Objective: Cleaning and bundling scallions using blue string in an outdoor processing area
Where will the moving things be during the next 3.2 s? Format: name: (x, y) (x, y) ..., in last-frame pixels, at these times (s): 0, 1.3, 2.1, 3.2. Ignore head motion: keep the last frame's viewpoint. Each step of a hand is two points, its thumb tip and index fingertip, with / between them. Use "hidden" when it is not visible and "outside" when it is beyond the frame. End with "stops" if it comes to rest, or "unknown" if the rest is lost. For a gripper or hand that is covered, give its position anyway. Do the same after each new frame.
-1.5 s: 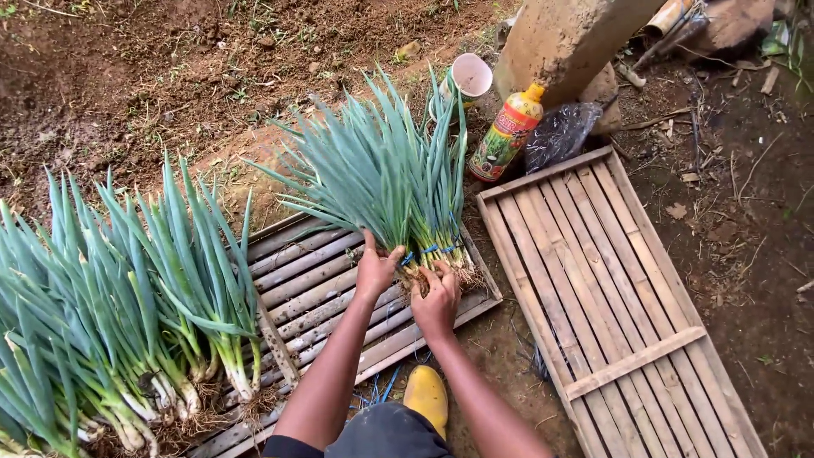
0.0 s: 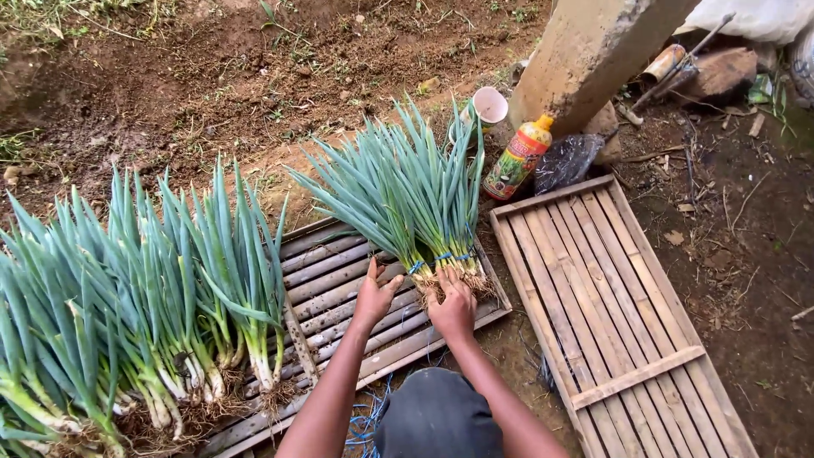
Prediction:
scallion bundle tied with blue string: (378, 204) (351, 227) (362, 223) (366, 218)
left hand: (403, 277)/(373, 259) (383, 281)/(365, 266) (400, 267)/(372, 276) (390, 259)/(341, 262)
right hand: (430, 291)/(437, 269) (442, 269)/(455, 246) (438, 266)/(465, 245) (439, 282)/(472, 255)

